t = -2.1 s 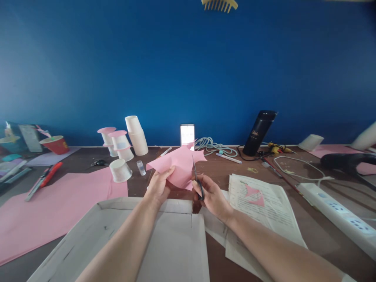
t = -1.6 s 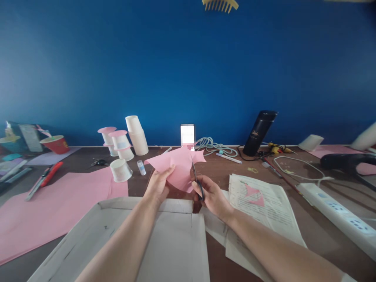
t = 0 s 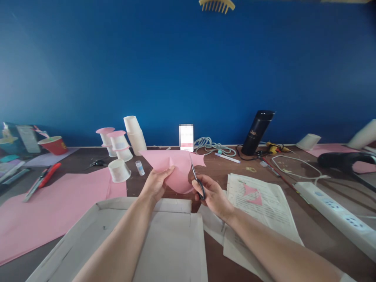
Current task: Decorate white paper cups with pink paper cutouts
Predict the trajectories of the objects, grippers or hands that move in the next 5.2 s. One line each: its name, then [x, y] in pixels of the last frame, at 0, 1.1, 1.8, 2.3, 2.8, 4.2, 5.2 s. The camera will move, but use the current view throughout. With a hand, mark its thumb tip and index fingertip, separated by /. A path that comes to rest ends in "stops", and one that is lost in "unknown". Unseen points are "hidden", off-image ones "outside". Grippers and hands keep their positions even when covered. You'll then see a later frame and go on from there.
left hand: [174, 166]/[175, 161] [172, 166]/[173, 161] [175, 167]/[176, 163] [174, 167]/[175, 162] [173, 166]/[173, 161] [168, 165]/[166, 157] [170, 165]/[167, 158]

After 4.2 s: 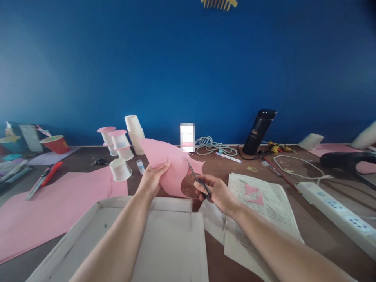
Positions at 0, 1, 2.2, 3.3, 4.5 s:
left hand: [169, 164]/[167, 156] [171, 164]/[168, 157] [173, 164]/[174, 160] [171, 165]/[171, 160] [172, 166]/[171, 162]
right hand: [195, 182]/[194, 181] [194, 183]/[192, 174] [197, 182]/[197, 190] [197, 184]/[197, 191] [195, 187]/[193, 189]

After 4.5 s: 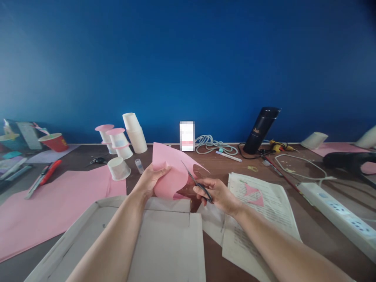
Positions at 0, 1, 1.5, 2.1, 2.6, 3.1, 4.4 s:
pink paper sheet with curved cutouts: [175, 164] [174, 164] [176, 167] [176, 168] [176, 169] [177, 170] [196, 149]
black-handled scissors: [197, 183] [197, 184] [196, 185] [196, 187] [197, 188] [198, 189] [207, 173]
left hand: [170, 166]/[170, 162] [169, 168]/[170, 163] [172, 171]/[172, 167] [171, 172]/[172, 168] [172, 172]/[173, 168] [171, 173]/[173, 168] [179, 169]/[181, 174]
right hand: [193, 188]/[192, 190] [195, 190]/[199, 196] [194, 190]/[193, 192] [194, 191]/[198, 198] [195, 193]/[200, 200] [196, 195]/[201, 201] [203, 172]/[199, 170]

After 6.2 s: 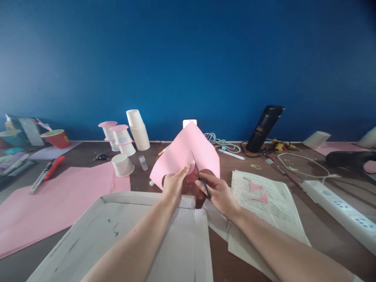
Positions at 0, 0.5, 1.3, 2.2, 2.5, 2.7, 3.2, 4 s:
pink paper sheet with curved cutouts: [188, 151] [187, 152] [181, 155] [189, 153] [192, 152] [193, 154] [195, 156] [195, 156]
right hand: [196, 182]/[192, 177] [197, 181]/[193, 179] [197, 181]/[193, 182] [198, 181]/[194, 185] [196, 183]/[193, 181] [197, 182]/[194, 183] [197, 182]/[195, 184] [197, 180]/[197, 186]

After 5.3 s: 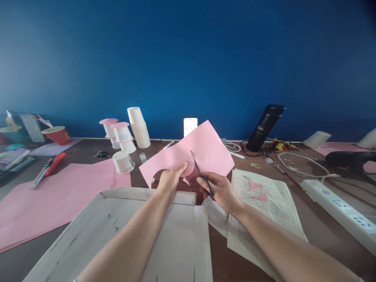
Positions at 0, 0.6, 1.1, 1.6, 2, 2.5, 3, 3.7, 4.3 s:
pink paper sheet with curved cutouts: [193, 151] [191, 151] [188, 153] [193, 152] [196, 150] [199, 152] stops

